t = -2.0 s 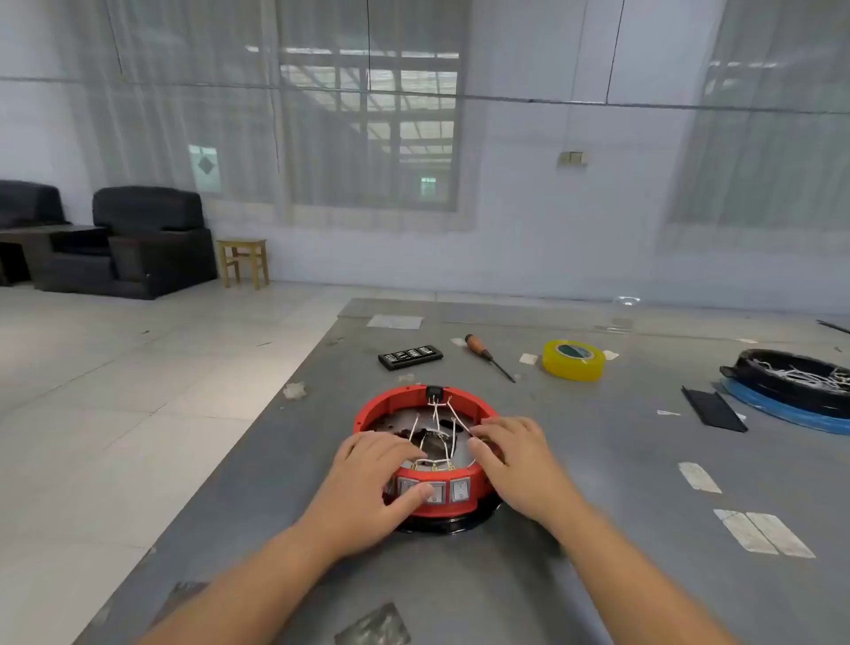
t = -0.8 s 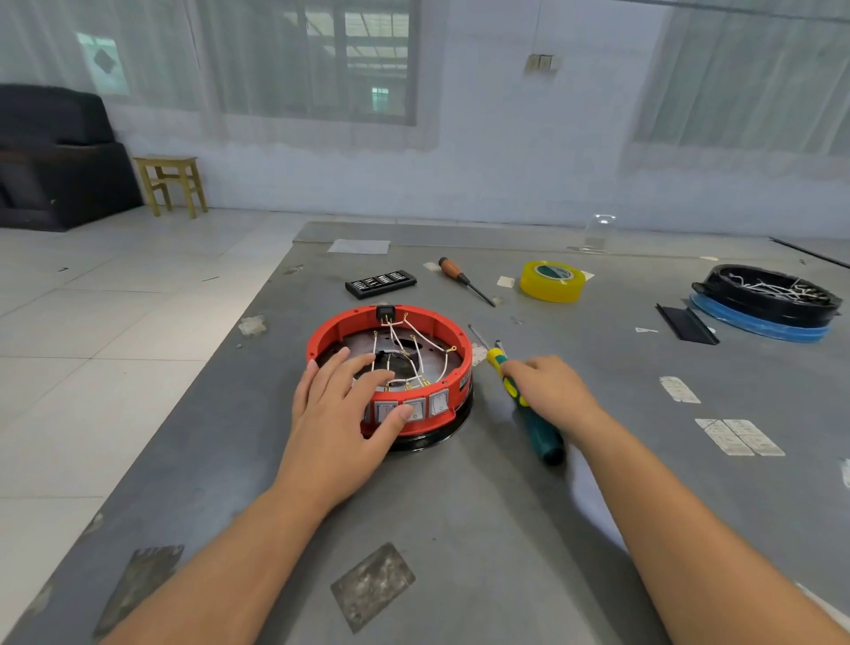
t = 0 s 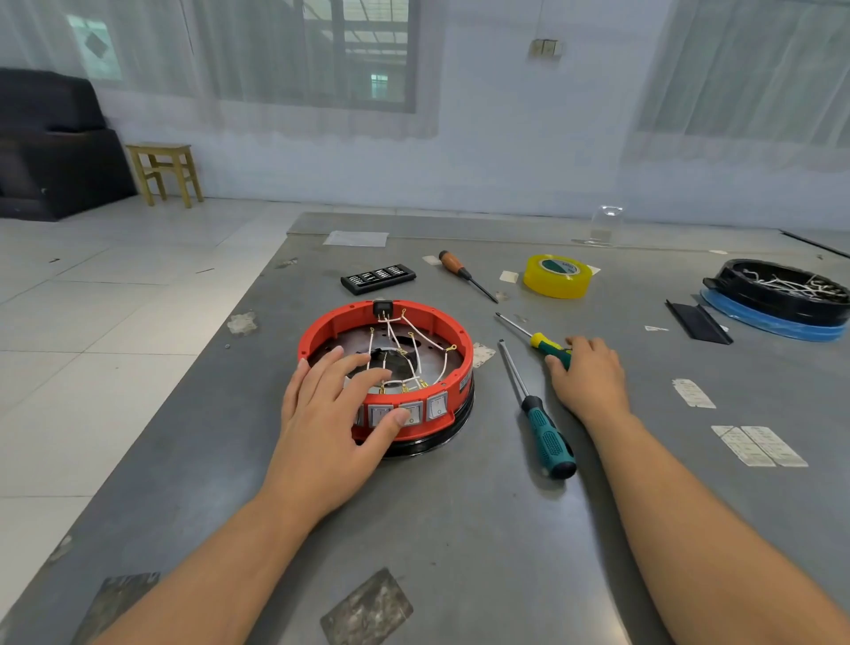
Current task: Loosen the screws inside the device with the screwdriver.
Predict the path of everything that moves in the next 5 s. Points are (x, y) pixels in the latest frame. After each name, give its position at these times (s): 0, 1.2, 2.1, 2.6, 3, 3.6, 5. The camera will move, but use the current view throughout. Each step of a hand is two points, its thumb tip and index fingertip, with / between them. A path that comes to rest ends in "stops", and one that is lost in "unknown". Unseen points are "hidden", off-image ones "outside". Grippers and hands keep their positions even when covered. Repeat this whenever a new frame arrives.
round red and black appliance housing: (386, 375) (377, 315) (370, 305) (364, 302) (378, 300) (333, 289) (323, 289)
teal-handled long screwdriver: (535, 408) (535, 408) (526, 408) (478, 388) (454, 384) (455, 370) (464, 411)
left hand: (397, 408)/(387, 375) (369, 394)/(355, 385) (373, 381)/(329, 364) (364, 376)/(355, 369) (383, 385)/(355, 366) (355, 372)/(327, 350) (338, 379)/(291, 351)
right hand: (550, 354)/(570, 341) (435, 367)/(450, 351) (511, 402)/(530, 400) (465, 356)/(464, 373) (418, 360)/(438, 361) (450, 359)/(438, 356) (469, 415)/(443, 390)

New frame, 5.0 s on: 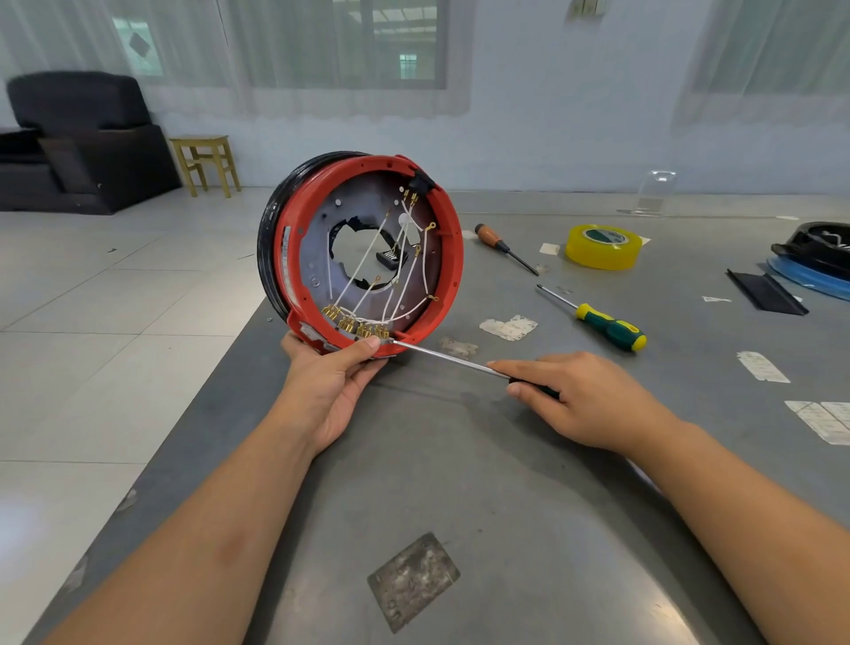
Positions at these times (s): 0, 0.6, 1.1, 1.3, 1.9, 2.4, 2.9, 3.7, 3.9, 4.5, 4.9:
round red and black appliance housing: (361, 255) (371, 257) (368, 257) (361, 258) (343, 257) (341, 255) (351, 258) (365, 262) (367, 262) (371, 262) (360, 260)
teal-handled long screwdriver: (510, 378) (514, 379) (512, 379) (507, 381) (497, 385) (492, 382) (510, 376) (502, 383) (506, 381) (511, 377) (503, 384)
left hand: (378, 348)/(331, 321) (382, 354)/(333, 318) (382, 350)/(331, 321) (378, 350)/(329, 323) (373, 344)/(325, 325) (373, 341)/(336, 326) (366, 322)/(331, 325) (359, 340)/(316, 316) (359, 341)/(321, 318) (365, 355)/(322, 324) (361, 354)/(317, 326)
right hand: (513, 384)/(485, 360) (516, 384)/(486, 357) (512, 385)/(486, 356) (506, 387)/(482, 361) (495, 388)/(478, 366) (488, 383)/(474, 361) (510, 379)/(491, 359) (502, 390)/(478, 365) (508, 389)/(483, 364) (510, 383)/(485, 362) (503, 390)/(480, 366)

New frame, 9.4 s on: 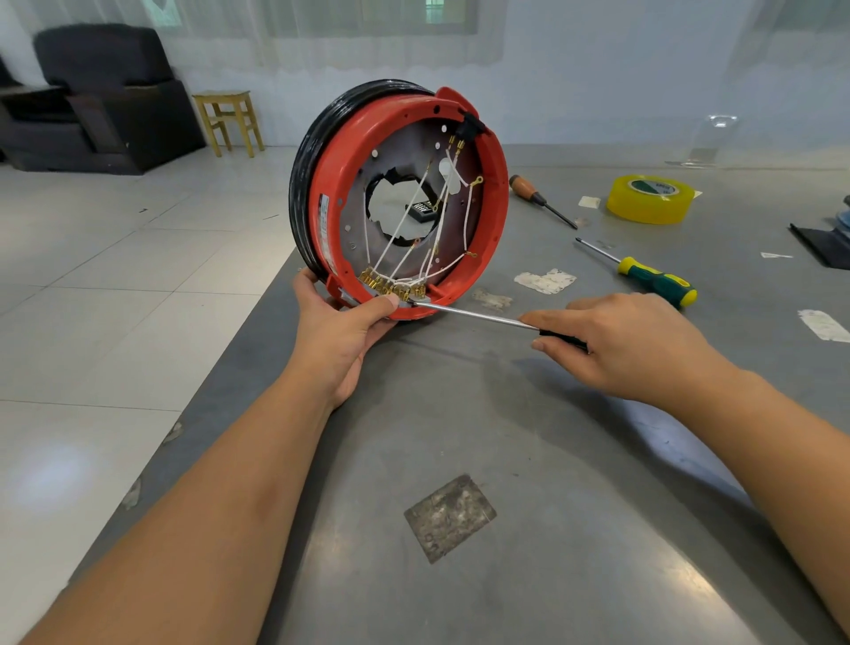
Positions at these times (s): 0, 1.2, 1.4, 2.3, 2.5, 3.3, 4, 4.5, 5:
round red and black appliance housing: (400, 201) (358, 198) (359, 198) (358, 201) (355, 202) (329, 203) (345, 201) (375, 206) (385, 205)
teal-handled long screwdriver: (539, 331) (515, 340) (515, 340) (514, 329) (509, 328) (497, 329) (495, 331) (506, 338) (521, 334)
left hand: (402, 305)/(343, 264) (381, 291)/(334, 276) (381, 290)/(334, 276) (382, 285)/(337, 274) (379, 285)/(339, 276) (368, 281)/(341, 279) (375, 282)/(346, 276) (365, 266)/(355, 272) (371, 289)/(360, 282)
right hand: (538, 339)/(512, 314) (512, 342)/(496, 323) (515, 342)/(496, 324) (518, 335)/(497, 300) (517, 339)/(496, 303) (500, 339)/(482, 308) (498, 336)/(481, 310) (512, 343)/(488, 319) (529, 337)/(497, 316)

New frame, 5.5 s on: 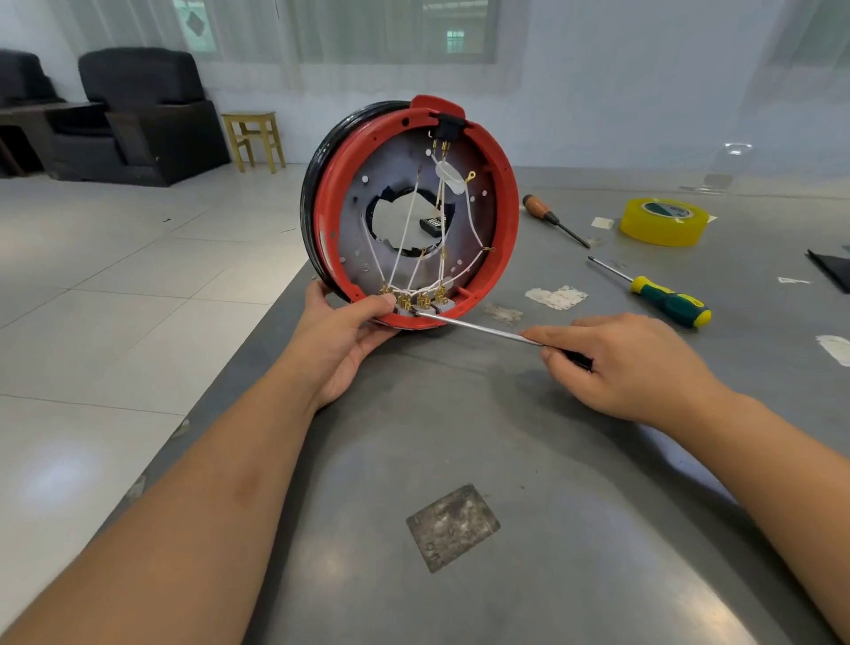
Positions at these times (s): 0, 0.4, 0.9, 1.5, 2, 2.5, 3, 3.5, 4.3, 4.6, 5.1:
round red and black appliance housing: (410, 214) (416, 214) (384, 210) (372, 213) (373, 212) (373, 213) (371, 214) (377, 212) (399, 214) (403, 215) (415, 217)
teal-handled long screwdriver: (545, 346) (548, 349) (526, 353) (513, 344) (523, 346) (522, 344) (517, 347) (516, 343) (515, 352) (519, 353) (531, 347)
left hand: (394, 309)/(360, 278) (400, 311)/(366, 278) (391, 295)/(356, 278) (389, 287)/(358, 285) (390, 288)/(360, 281) (388, 288)/(365, 281) (389, 287)/(364, 280) (393, 289)/(361, 281) (385, 282)/(376, 280) (384, 295)/(379, 292) (393, 307)/(364, 279)
right hand: (549, 350)/(517, 335) (548, 352)/(522, 334) (528, 354)/(508, 339) (514, 334)/(490, 329) (525, 353)/(501, 326) (522, 352)/(498, 326) (520, 354)/(496, 325) (515, 350)/(497, 322) (517, 357)/(494, 332) (521, 357)/(496, 332) (534, 352)/(505, 334)

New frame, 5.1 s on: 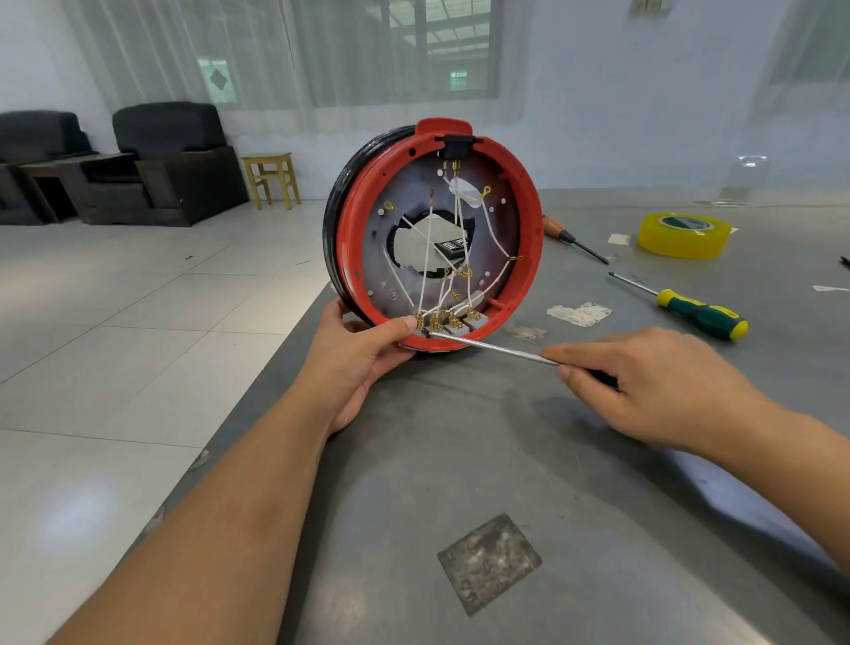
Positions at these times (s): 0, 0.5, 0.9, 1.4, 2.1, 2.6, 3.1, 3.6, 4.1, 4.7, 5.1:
round red and black appliance housing: (433, 237) (420, 235) (419, 236) (419, 234) (420, 234) (406, 232) (399, 232) (401, 233) (405, 235) stops
teal-handled long screwdriver: (560, 364) (553, 372) (548, 368) (556, 366) (550, 372) (540, 375) (532, 371) (536, 371) (542, 366) (537, 361) (536, 361)
left hand: (413, 328)/(382, 301) (412, 327)/(386, 308) (410, 322)/(384, 305) (414, 324)/(380, 304) (412, 329)/(379, 303) (405, 320)/(375, 302) (403, 319)/(377, 302) (403, 321)/(377, 305) (404, 312)/(377, 300) stops
right hand: (564, 369)/(532, 351) (551, 377)/(523, 354) (552, 369)/(526, 353) (559, 371)/(532, 352) (552, 375)/(524, 354) (540, 378)/(516, 358) (540, 369)/(513, 361) (541, 367)/(515, 362) (545, 372)/(516, 341) stops

